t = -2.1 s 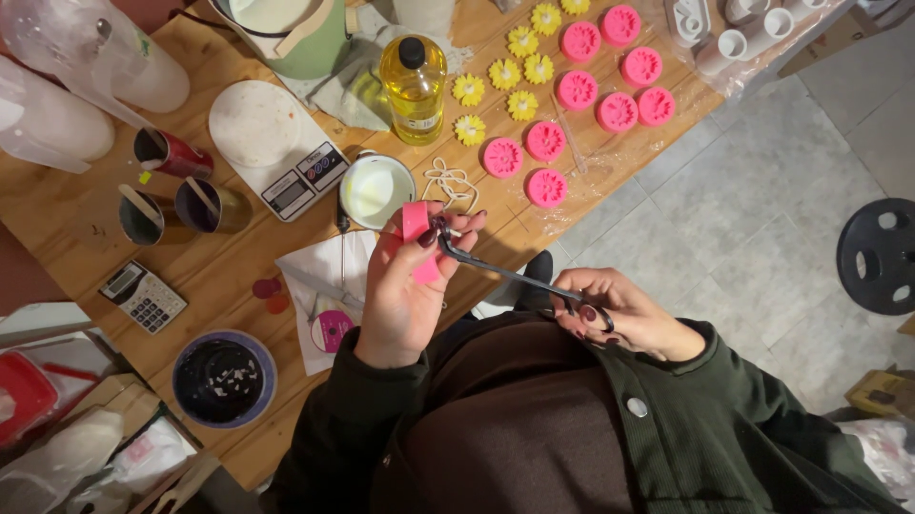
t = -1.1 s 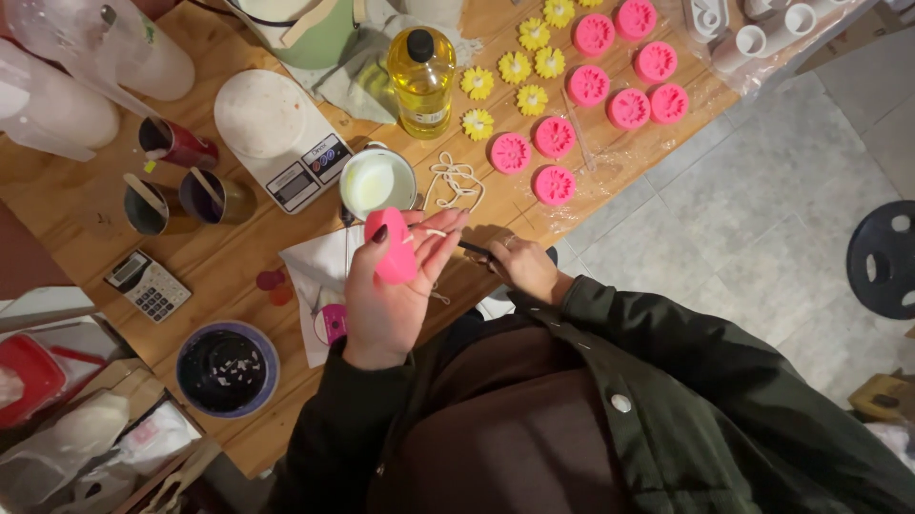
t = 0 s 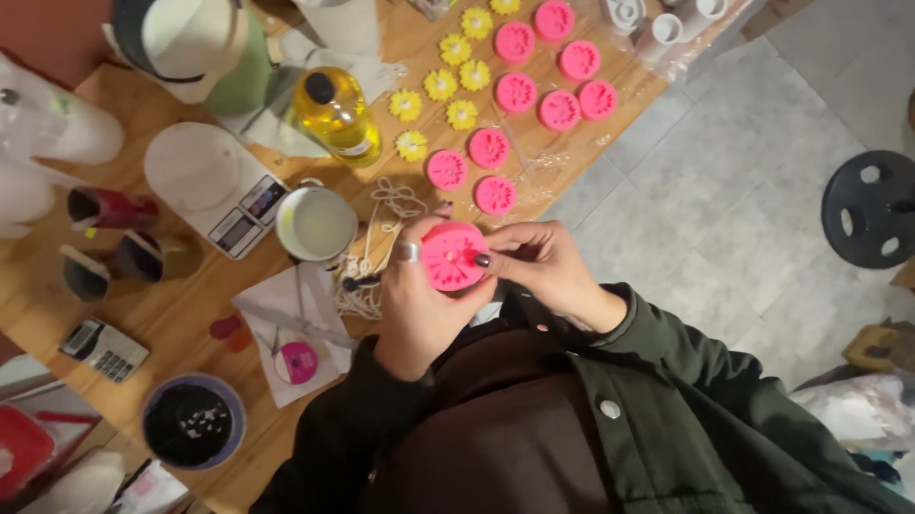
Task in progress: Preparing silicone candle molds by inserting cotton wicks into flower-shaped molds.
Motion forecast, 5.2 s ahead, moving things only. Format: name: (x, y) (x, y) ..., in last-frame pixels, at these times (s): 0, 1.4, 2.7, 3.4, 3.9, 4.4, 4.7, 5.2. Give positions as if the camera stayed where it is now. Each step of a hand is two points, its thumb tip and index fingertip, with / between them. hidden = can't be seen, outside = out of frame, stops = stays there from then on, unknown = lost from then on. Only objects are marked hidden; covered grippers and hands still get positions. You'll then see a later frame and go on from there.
pink silicone flower mold: (453, 256) (546, 158) stops
pink silicone flower mold: (559, 110) (559, 110) (559, 110) (559, 110) (559, 110) (573, 90) (571, 88) (565, 116)
short white cotton wick: hidden hidden (455, 253) (504, 228) (603, 169) (650, 112) (658, 101) (644, 114)
left hand: (489, 266)/(437, 216) (445, 252)/(447, 241) (444, 256)/(449, 246) (493, 225)/(496, 206) (562, 139)/(562, 114) (583, 106)/(578, 94) (576, 100)/(574, 91) (556, 135)/(551, 115)
right hand: (487, 263)/(475, 251) (558, 173)/(557, 159) (541, 171)/(537, 165) (539, 202)/(527, 195) (609, 182)/(601, 178) (661, 114)/(653, 110) (667, 107)/(657, 106) (652, 121)/(650, 111)

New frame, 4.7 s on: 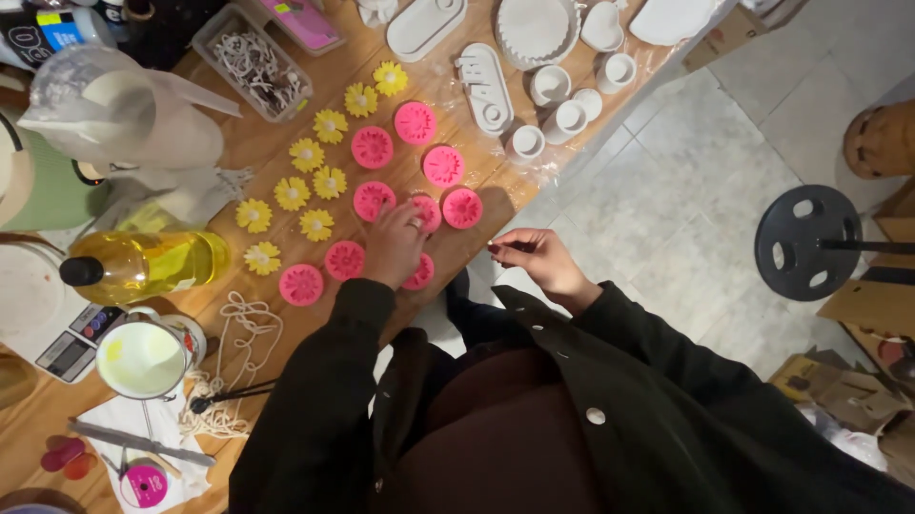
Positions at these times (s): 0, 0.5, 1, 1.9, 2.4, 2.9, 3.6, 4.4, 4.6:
pink silicone flower mold: (422, 214) (378, 274) (368, 419) (316, 438) (327, 418) (375, 370) (385, 346) (389, 371) (391, 374)
short white cotton wick: (492, 246) (404, 333) (337, 410) outside outside (320, 510) (340, 479) (336, 513) outside
thin metal needle: hidden hidden hidden hidden hidden outside (354, 450) (340, 497) (333, 509)
left hand: (423, 231)/(421, 223) (332, 337)/(329, 313) (310, 476)/(308, 459) outside/(217, 496) outside/(221, 502) (297, 507)/(281, 482) (315, 472)/(293, 456) (317, 512)/(288, 488) outside/(289, 488)
right hand: (500, 253)/(492, 249) (414, 339)/(408, 332) (317, 479)/(328, 461) (351, 335)/(361, 332) (346, 365)/(347, 353) outside/(375, 497) (379, 441)/(375, 430) (372, 480)/(365, 475) (364, 493)/(357, 491)

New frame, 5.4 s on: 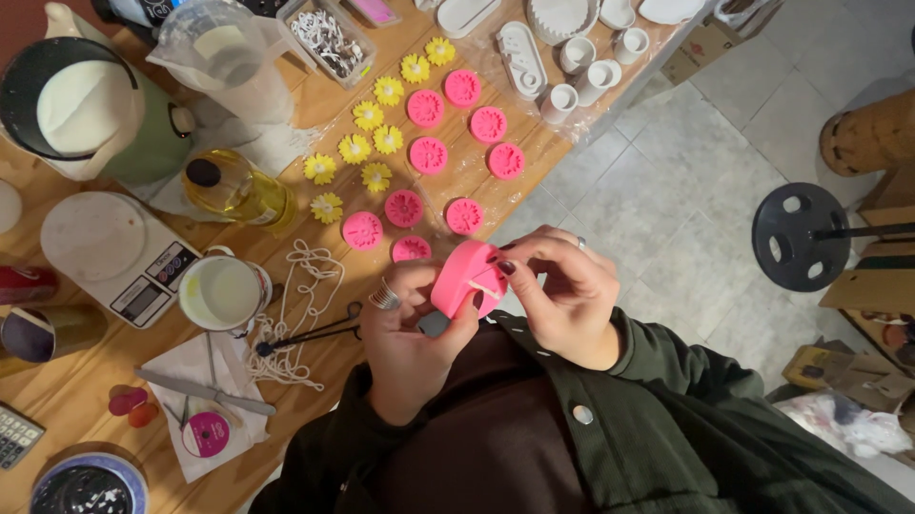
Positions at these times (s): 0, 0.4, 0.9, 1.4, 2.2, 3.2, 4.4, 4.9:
pink silicone flower mold: (469, 280) (460, 281) (459, 287) (458, 283) (484, 350) (444, 289) stops
short white cotton wick: (485, 290) (480, 295) (481, 303) (474, 297) hidden (461, 312) (475, 317) (459, 298)
thin metal needle: (495, 267) (482, 274) (485, 282) (480, 272) (579, 274) (568, 270) (479, 290) hidden
left hand: (474, 302)/(451, 277) (464, 298)/(442, 280) (465, 302)/(446, 283) (462, 299)/(438, 282) (470, 368)/(484, 384) (439, 319)/(423, 287) (455, 329)/(433, 302) (451, 322)/(429, 295)
right hand: (507, 259)/(509, 252) (503, 268)/(505, 261) (508, 273)/(507, 268) (494, 269)/(497, 261) (616, 248)/(603, 237) (585, 259)/(551, 269) (498, 280)/(487, 280) (489, 282)/(477, 278)

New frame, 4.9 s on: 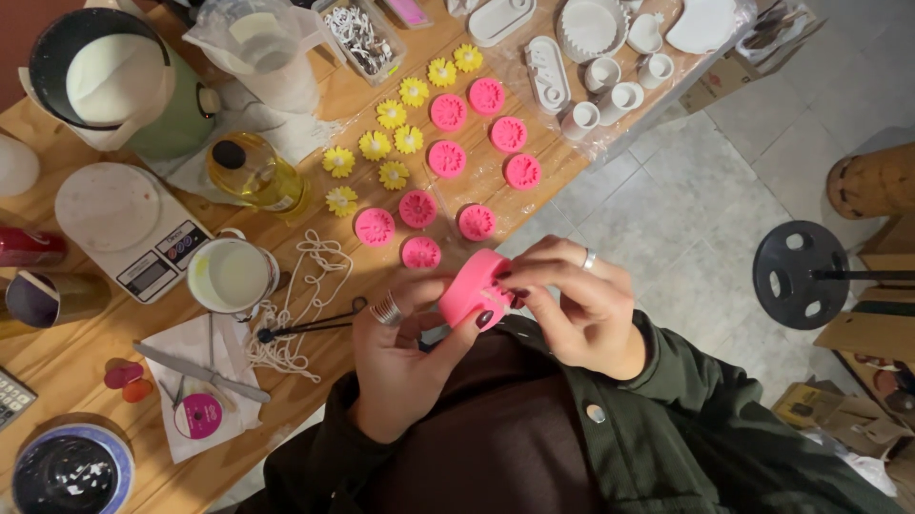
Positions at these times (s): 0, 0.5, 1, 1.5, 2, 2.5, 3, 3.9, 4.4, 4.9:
pink silicone flower mold: (475, 291) (504, 337) (491, 351) (496, 347) (493, 341) (493, 340) (489, 339) (470, 319) (461, 281) (459, 283)
left hand: (478, 317)/(460, 288) (478, 385)/(494, 378) (475, 381)/(480, 393) (475, 392)/(488, 394) (472, 395)/(485, 385) (479, 406)/(491, 387) (473, 398)/(482, 384) (458, 356)/(464, 367) (450, 303)/(444, 287) (449, 298)/(445, 289)
right hand: (521, 280)/(510, 276) (570, 301)/(549, 300) (523, 357)/(503, 343) (525, 340)/(505, 335) (516, 337)/(507, 331) (511, 344)/(505, 327) (511, 341)/(511, 325) (536, 304)/(505, 278) (497, 295)/(480, 286) (492, 296)/(473, 286)

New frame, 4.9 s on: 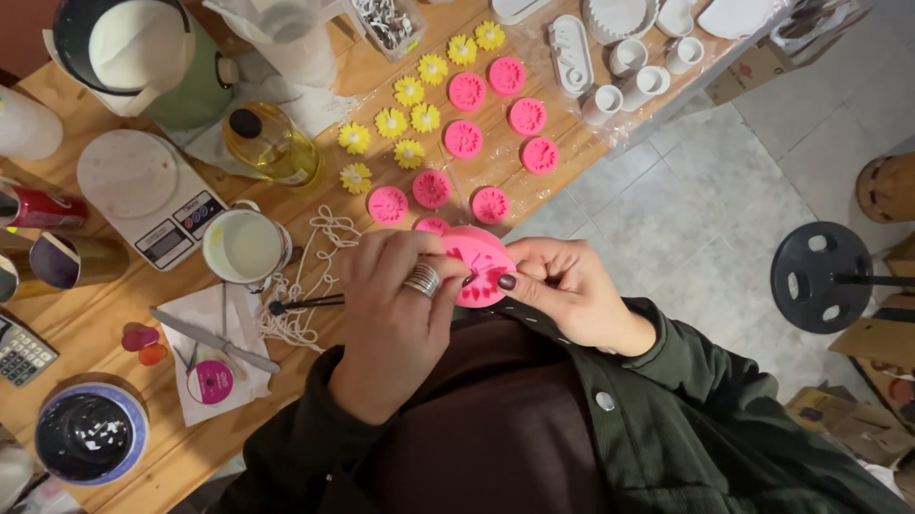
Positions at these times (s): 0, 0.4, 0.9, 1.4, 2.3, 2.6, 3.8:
left hand: (463, 281)/(459, 271) (444, 275)/(448, 253) (465, 304)/(446, 251) (446, 283)/(452, 257) (447, 279)/(449, 269) (466, 299)/(448, 257) (479, 318)/(462, 293)
right hand: (506, 281)/(487, 270) (508, 260)/(495, 268) (517, 239)/(516, 261) (507, 263)/(501, 277) (499, 276)/(486, 281) (508, 263)/(500, 275) (490, 290)/(495, 275)

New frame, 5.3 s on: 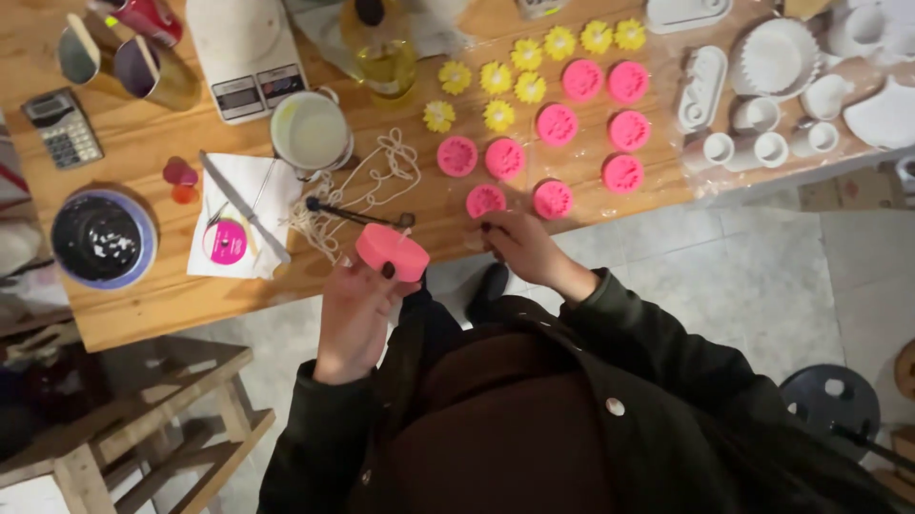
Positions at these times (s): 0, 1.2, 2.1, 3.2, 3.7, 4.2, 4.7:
pink silicone flower mold: (392, 253) (528, 230) (626, 146) stops
left hand: (394, 273)/(382, 234) (542, 253)/(532, 217) (565, 191)/(549, 175) (608, 168)/(608, 152) (592, 167)/(588, 155) (591, 169)/(588, 153) (586, 173)/(585, 162)
right hand: (489, 233)/(473, 230) (546, 250)/(540, 230) (636, 145)/(630, 132) (625, 162)/(620, 149) (610, 121)/(601, 115) (612, 128)/(606, 122) (610, 130)/(599, 122)

